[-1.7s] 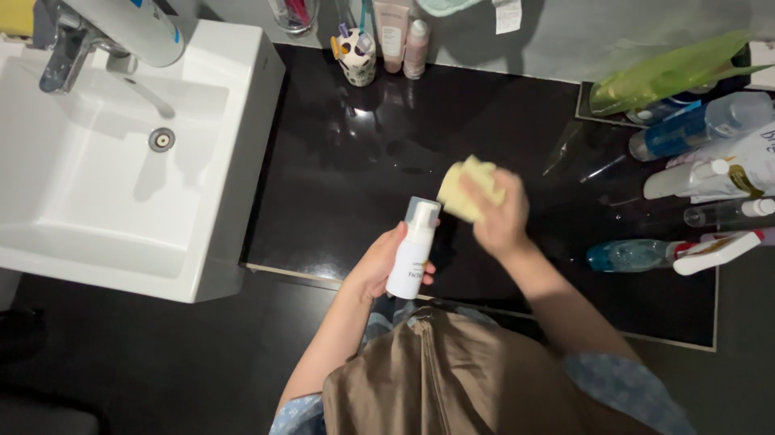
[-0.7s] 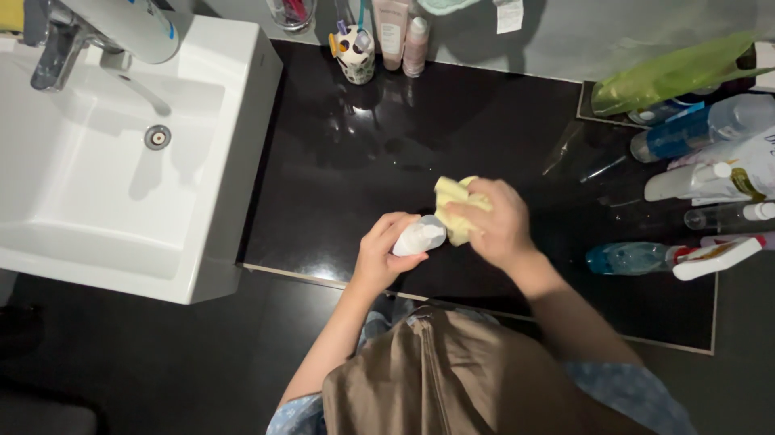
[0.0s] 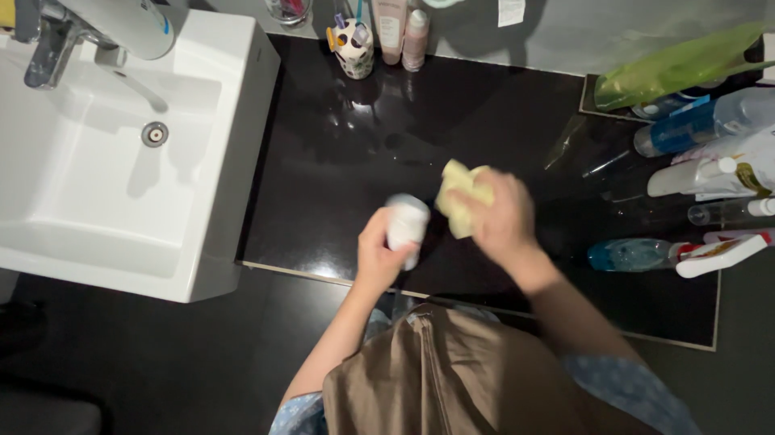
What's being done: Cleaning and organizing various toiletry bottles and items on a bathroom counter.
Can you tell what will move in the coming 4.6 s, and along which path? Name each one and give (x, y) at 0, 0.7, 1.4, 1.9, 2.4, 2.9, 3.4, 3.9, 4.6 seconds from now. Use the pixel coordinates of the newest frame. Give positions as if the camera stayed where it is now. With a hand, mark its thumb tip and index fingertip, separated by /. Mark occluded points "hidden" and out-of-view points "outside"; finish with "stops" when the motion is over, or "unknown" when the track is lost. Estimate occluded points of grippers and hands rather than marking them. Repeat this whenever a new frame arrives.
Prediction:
white pump bottle with clear cap: (406, 227) (382, 221) (386, 220) (398, 233) (405, 239) (407, 241) (410, 237) (406, 244) (412, 242)
yellow cleaning cloth: (464, 197) (443, 214) (453, 203) (449, 190) (445, 205) (427, 219) (438, 207) (461, 174) (436, 209)
left hand: (429, 244)/(417, 214) (358, 199)/(383, 204) (368, 200)/(394, 202) (374, 206)/(404, 208) (374, 213)/(408, 211) (389, 210)/(409, 207) (396, 211)/(419, 211) (391, 203)/(427, 225) (402, 205)/(428, 217)
right hand: (474, 209)/(451, 193) (438, 229)/(435, 213) (442, 208)/(455, 201) (448, 216)/(432, 195) (462, 201)/(448, 180) (427, 229)/(426, 215) (423, 216)/(414, 205) (464, 195)/(444, 178) (434, 239)/(430, 232)

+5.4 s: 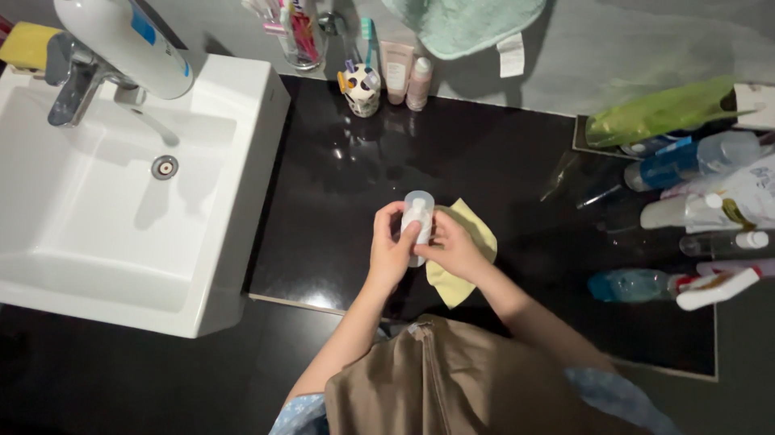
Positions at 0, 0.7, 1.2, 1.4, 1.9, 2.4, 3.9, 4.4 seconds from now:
white pump bottle with clear cap: (417, 226) (392, 101) stops
flat white facial wash gel bottle: (679, 211) (679, 211) (679, 211) (679, 211) (679, 211) (679, 211) (607, 261) (394, 253)
left hand: (415, 225)/(405, 206) (367, 205)/(349, 188) (374, 206)/(360, 190) (379, 206)/(366, 189) (445, 238)/(440, 214) (544, 285)/(549, 261) (542, 262)/(546, 232) (391, 254)/(396, 248)
right hand: (416, 250)/(418, 214) (385, 120)/(398, 92) (387, 120)/(402, 89) (403, 136)/(422, 102) (508, 245)/(528, 222) (590, 313)/(598, 300) (638, 253)/(632, 224) (444, 269)/(424, 237)

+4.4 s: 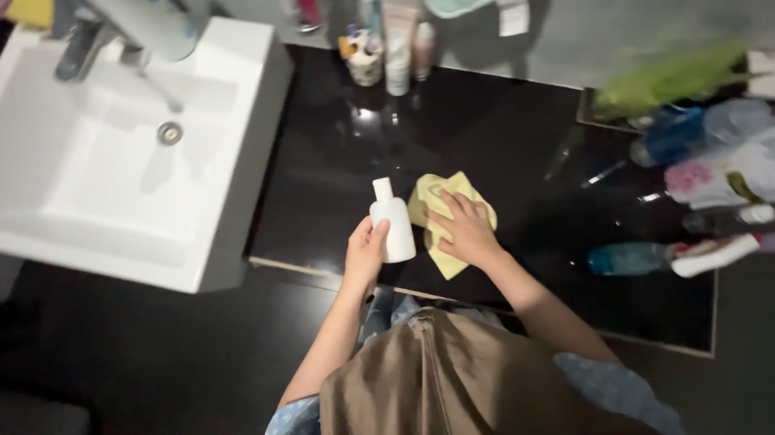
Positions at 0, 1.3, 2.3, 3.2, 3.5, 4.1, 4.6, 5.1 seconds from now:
yellow cleaning cloth: (451, 220) (434, 198) (450, 199) (463, 194) (455, 208) (451, 196) (417, 225) (426, 230)
flat white facial wash gel bottle: (391, 224) (399, 205) (427, 231) (407, 218) (411, 215) (414, 215) (413, 212) (412, 223)
left hand: (387, 223)/(392, 218) (406, 225)/(408, 208) (425, 235)/(428, 215) (402, 216)/(421, 202) (403, 214)/(433, 199) (390, 200)/(425, 208) (390, 203)/(421, 211) (391, 208)/(421, 219)
right hand: (441, 242)/(422, 209) (424, 243)/(414, 232) (437, 228)/(413, 212) (481, 198)/(464, 169) (469, 208)/(466, 183) (454, 200)/(445, 182) (428, 234)/(417, 218) (428, 244)/(412, 226)

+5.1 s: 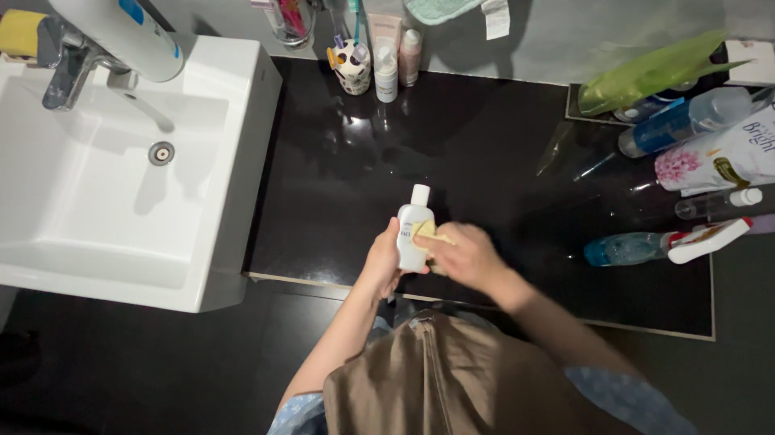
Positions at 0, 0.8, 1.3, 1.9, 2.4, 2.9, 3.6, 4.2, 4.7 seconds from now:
yellow cleaning cloth: (430, 238) (436, 210) (461, 211) (476, 184) (460, 202) (476, 200) (465, 199) (471, 202) (426, 213)
flat white facial wash gel bottle: (414, 231) (423, 223) (425, 225) (435, 234) (433, 239) (431, 239) (433, 226) (434, 218) (419, 215)
left hand: (393, 217)/(423, 226) (405, 212)/(434, 223) (402, 217)/(430, 222) (415, 218)/(436, 228) (424, 224)/(440, 229) (422, 225)/(438, 236) (435, 222)/(429, 213) (431, 226)/(426, 215) (414, 210)/(414, 209)
right hand: (433, 252)/(417, 235) (432, 230)/(418, 210) (470, 224)/(457, 207) (473, 195)/(464, 188) (482, 213)/(471, 201) (482, 211)/(465, 199) (472, 211)/(452, 193) (466, 210)/(451, 193) (446, 222)/(436, 206)

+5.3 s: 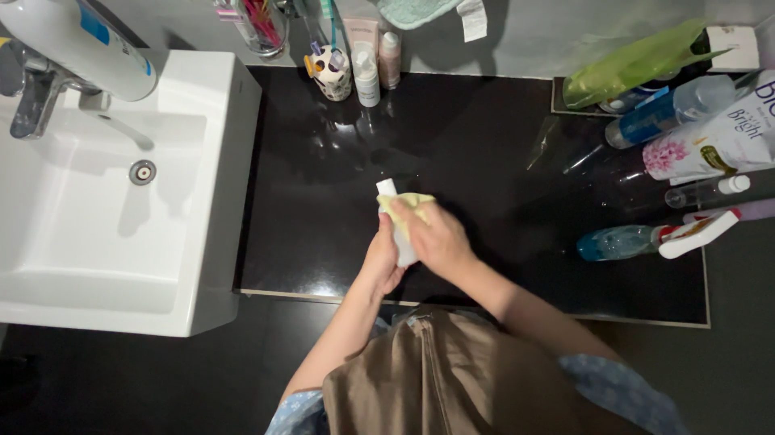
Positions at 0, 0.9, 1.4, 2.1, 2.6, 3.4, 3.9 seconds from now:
yellow cleaning cloth: (407, 208) (448, 206) (443, 208) (430, 239) (434, 210) (412, 230) (412, 230)
flat white facial wash gel bottle: (398, 226) (406, 218) (406, 216) (401, 223) (399, 224) (396, 129) (375, 85)
left hand: (383, 213)/(413, 214) (379, 202)/(409, 202) (384, 201)/(406, 197) (389, 206)/(407, 202) (379, 209)/(409, 207) (368, 207)/(335, 175) (338, 208)/(312, 185)
right hand: (409, 227)/(393, 202) (447, 224)/(437, 209) (449, 225)/(433, 210) (436, 222)/(424, 196) (441, 207)/(432, 181) (405, 135)/(407, 127) (380, 93)/(385, 83)

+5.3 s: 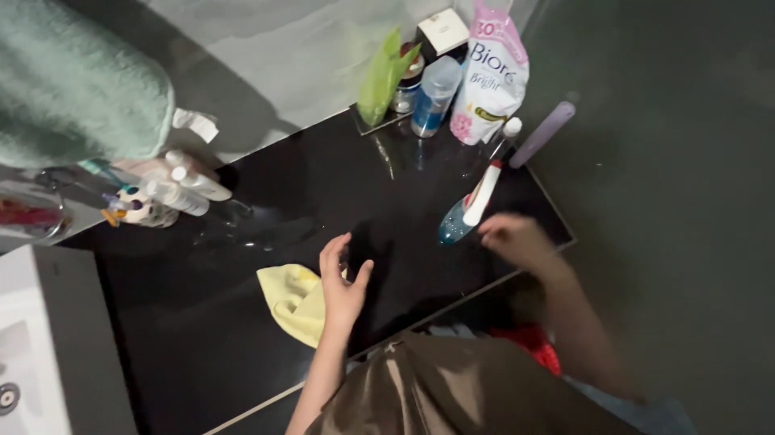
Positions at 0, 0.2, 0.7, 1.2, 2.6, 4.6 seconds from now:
slim clear bottle with white cap: (504, 140) (504, 140) (501, 146) (523, 116) (203, 156) (173, 186)
left hand: (369, 263)/(349, 236) (375, 266)/(356, 241) (369, 278)/(345, 260) (358, 280)/(332, 262) (207, 362)/(175, 355) (301, 307)/(275, 291)
right hand: (485, 239)/(482, 229) (515, 169)/(525, 144) (501, 144)/(509, 125) (526, 122)/(534, 97) (212, 157)/(210, 131) unknown

